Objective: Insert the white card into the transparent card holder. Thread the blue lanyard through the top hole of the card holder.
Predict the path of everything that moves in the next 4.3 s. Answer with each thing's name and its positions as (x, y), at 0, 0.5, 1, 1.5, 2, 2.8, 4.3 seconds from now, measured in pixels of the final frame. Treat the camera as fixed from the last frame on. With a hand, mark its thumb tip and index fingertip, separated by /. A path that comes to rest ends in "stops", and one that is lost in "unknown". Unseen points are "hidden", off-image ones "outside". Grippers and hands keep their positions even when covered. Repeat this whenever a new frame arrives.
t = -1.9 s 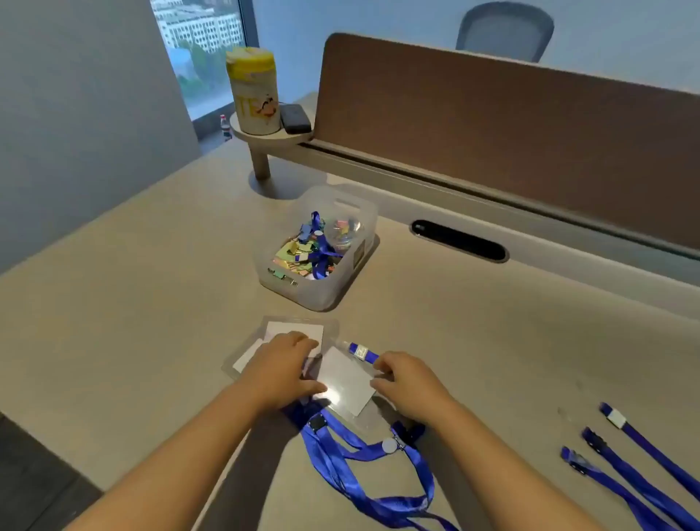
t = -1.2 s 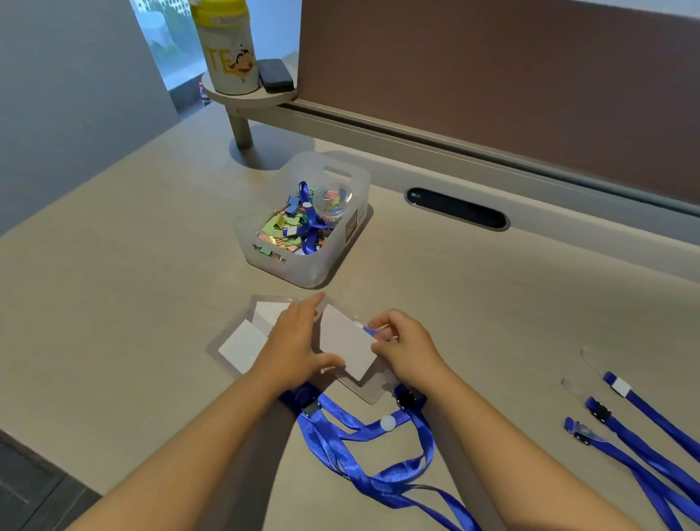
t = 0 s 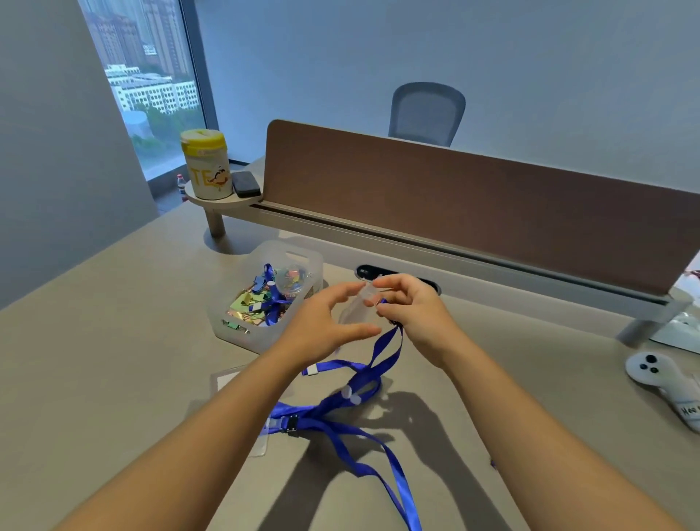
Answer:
clear card holder with white card: (359, 307) (359, 259) (368, 281) (392, 293) (373, 298) (407, 280) (365, 346)
blue lanyard: (370, 372) (378, 333) (464, 351) (405, 368) (399, 375) (408, 368) (411, 401)
left hand: (376, 319)/(367, 276) (371, 213)/(375, 206) (388, 216)/(377, 197) (396, 258)/(390, 240) (393, 257)/(380, 250) (417, 255)/(417, 234) (364, 334)/(365, 331)
right hand: (375, 304)/(366, 281) (410, 217)/(400, 223) (413, 217)/(402, 227) (394, 259)/(388, 266) (397, 266)/(387, 270) (423, 241)/(414, 246) (414, 375)/(415, 383)

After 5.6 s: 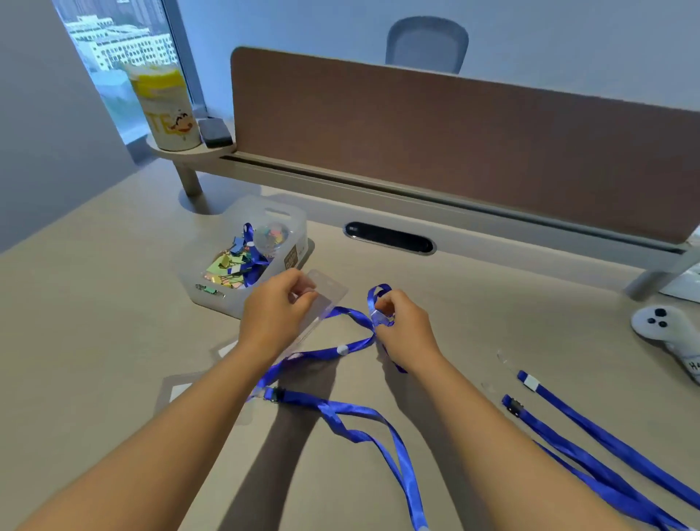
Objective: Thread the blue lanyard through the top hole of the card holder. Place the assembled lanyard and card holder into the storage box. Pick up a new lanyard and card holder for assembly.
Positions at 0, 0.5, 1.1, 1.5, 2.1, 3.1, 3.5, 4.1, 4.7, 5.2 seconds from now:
clear card holder with white card: (315, 303) (173, 240) (262, 233) (393, 369) (440, 400) (449, 417) (443, 428) (427, 416) (415, 408) (416, 407)
blue lanyard: (382, 317) (277, 250) (232, 261) stops
blue lanyard with white clasp: (607, 493) (607, 493) (607, 493) (607, 493) outside outside outside outside outside outside
left hand: (313, 285)/(312, 283) (168, 211)/(170, 209) (257, 214)/(261, 215) (399, 361)/(398, 352) (442, 387)/(444, 381) (449, 402)/(453, 389) (440, 408)/(443, 403) (424, 400)/(440, 373) (410, 385)/(435, 363) (427, 400)/(433, 381)
right hand: (381, 317)/(377, 310) (255, 222)/(256, 211) (317, 245)/(321, 237) (459, 403)/(465, 389) (507, 420)/(514, 430) (481, 410)/(465, 408) (465, 424)/(459, 441) (446, 414)/(436, 401) (437, 396)/(428, 406) (430, 396)/(417, 392)

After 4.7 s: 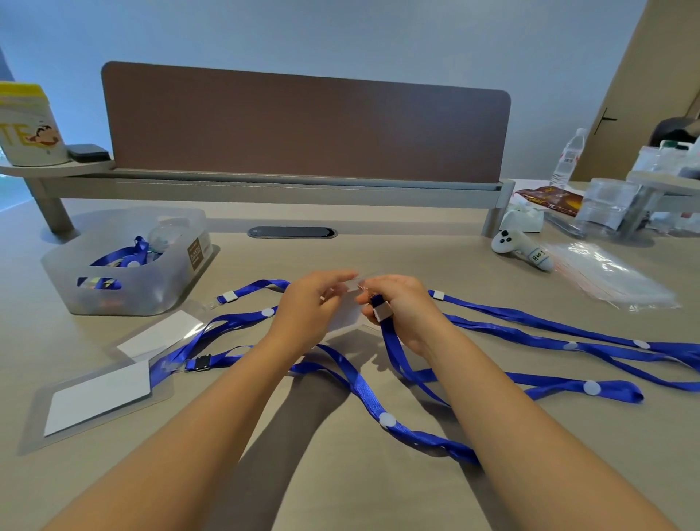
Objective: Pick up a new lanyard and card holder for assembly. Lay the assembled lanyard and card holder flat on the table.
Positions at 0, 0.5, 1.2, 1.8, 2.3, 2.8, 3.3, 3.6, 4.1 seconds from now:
clear card holder with white card: (346, 308) (346, 303) (348, 297) (336, 265) (303, 210) (325, 126) (299, 228) (285, 253) (285, 247)
blue lanyard with white clasp: (514, 383) (510, 378) (506, 376) (426, 362) (406, 298) (438, 163) (411, 222) (396, 248) (406, 261)
left hand: (335, 284)/(351, 261) (352, 286)/(354, 277) (344, 279)/(345, 279) (329, 262)/(332, 249) (298, 197)/(302, 196) (324, 113)/(328, 116) (299, 217)/(302, 217) (329, 245)/(311, 254) (315, 243)/(306, 249)
right hand: (360, 280)/(354, 289) (354, 286)/(343, 292) (350, 287)/(338, 290) (347, 259)/(341, 260) (351, 249)/(352, 248) (399, 114)/(401, 113) (364, 211)/(360, 212) (351, 253)/(353, 253) (361, 268)/(374, 256)

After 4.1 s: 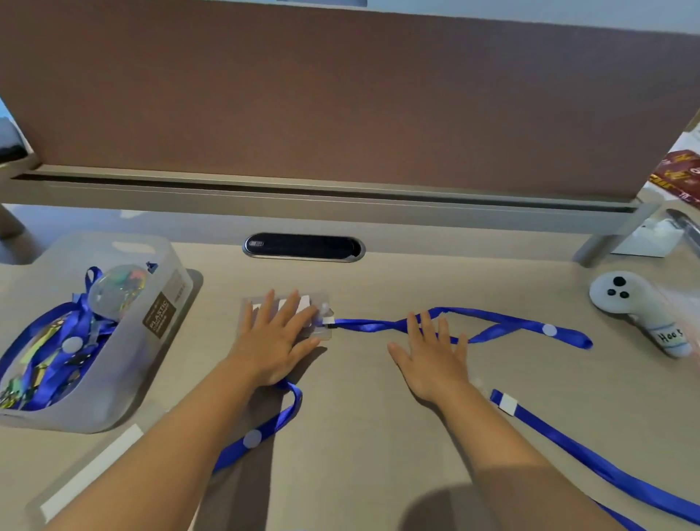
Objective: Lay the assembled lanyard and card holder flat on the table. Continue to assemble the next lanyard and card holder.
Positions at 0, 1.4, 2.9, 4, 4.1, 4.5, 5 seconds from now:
clear card holder with white card: (284, 312) (251, 313) stops
blue lanyard with white clasp: (459, 324) (443, 301) stops
clear card holder with white card: (92, 473) (92, 473) (75, 496) (177, 464) (174, 471) (192, 502) (215, 512)
blue lanyard with black buckle: (260, 434) (260, 434) (309, 410) (310, 525) outside outside outside
left hand: (324, 337)/(316, 298) (281, 341)/(273, 309) (192, 474)/(157, 453) (187, 465)/(196, 425) (167, 470)/(182, 436) (173, 487)/(191, 445) (210, 479)/(182, 446)
right hand: (392, 339)/(413, 307) (349, 335)/(358, 320) (313, 436)/(322, 407) (216, 439)/(219, 430) (210, 454)/(217, 433) (210, 479)/(220, 443) (258, 459)/(268, 446)

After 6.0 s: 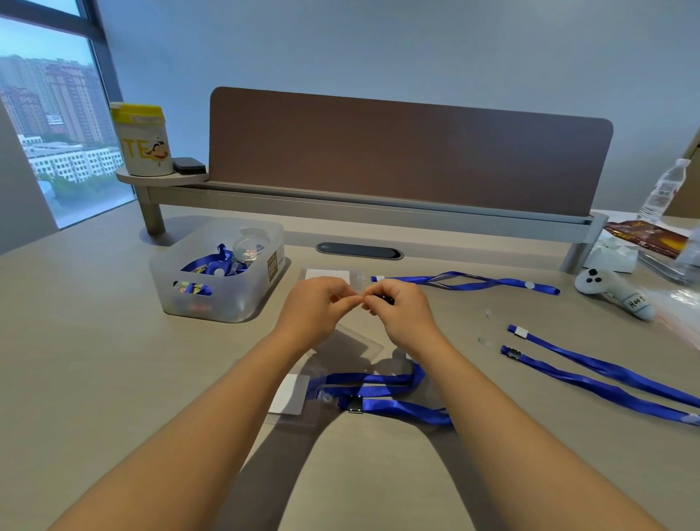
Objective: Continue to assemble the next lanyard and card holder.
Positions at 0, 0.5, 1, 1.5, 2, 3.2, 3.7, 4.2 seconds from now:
clear card holder with white card: (345, 307) (347, 307) (357, 316) (351, 290) (355, 288) (350, 322) (308, 263) (180, 195)
blue lanyard with black buckle: (399, 381) (392, 381) (411, 363) (415, 369) (416, 370) (389, 348) (372, 282) (254, 209)
left hand: (365, 290)/(358, 288) (350, 287)/(351, 291) (360, 300)/(354, 275) (347, 285)/(347, 279) (356, 286)/(354, 281) (349, 313)/(348, 303) (303, 238)/(303, 234) (164, 178)/(167, 172)
right hand: (367, 289)/(358, 290) (359, 290)/(352, 294) (376, 279)/(369, 283) (377, 287)/(375, 293) (380, 290)/(380, 301) (408, 338)/(401, 332) (377, 254)/(373, 248) (256, 180)/(254, 175)

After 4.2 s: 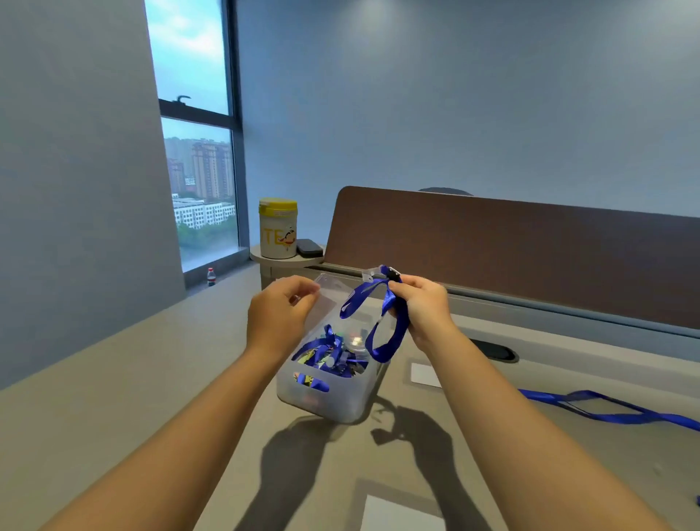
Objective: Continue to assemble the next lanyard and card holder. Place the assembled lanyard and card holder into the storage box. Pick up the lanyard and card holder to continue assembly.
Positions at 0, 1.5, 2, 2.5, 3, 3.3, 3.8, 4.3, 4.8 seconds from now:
clear card holder with white card: (323, 301) (654, 475) (621, 468) (603, 492) (588, 486) (580, 487) (558, 463) (563, 459) (557, 448)
blue lanyard with black buckle: (381, 312) (331, 349) stops
left hand: (313, 286)/(314, 279) (640, 452)/(641, 451) (617, 446)/(622, 448) (595, 450)/(590, 430) (583, 458)/(575, 441) (579, 454)/(578, 415) (563, 458)/(569, 426) (572, 454)/(557, 430) (562, 442)/(556, 427)
right hand: (389, 287)/(386, 280) outside (671, 520)/(665, 521) (655, 480)/(632, 469) (619, 470)/(600, 467) (607, 458)/(596, 458) (580, 442)/(584, 462) (568, 467)/(561, 470) (558, 458)/(540, 444)

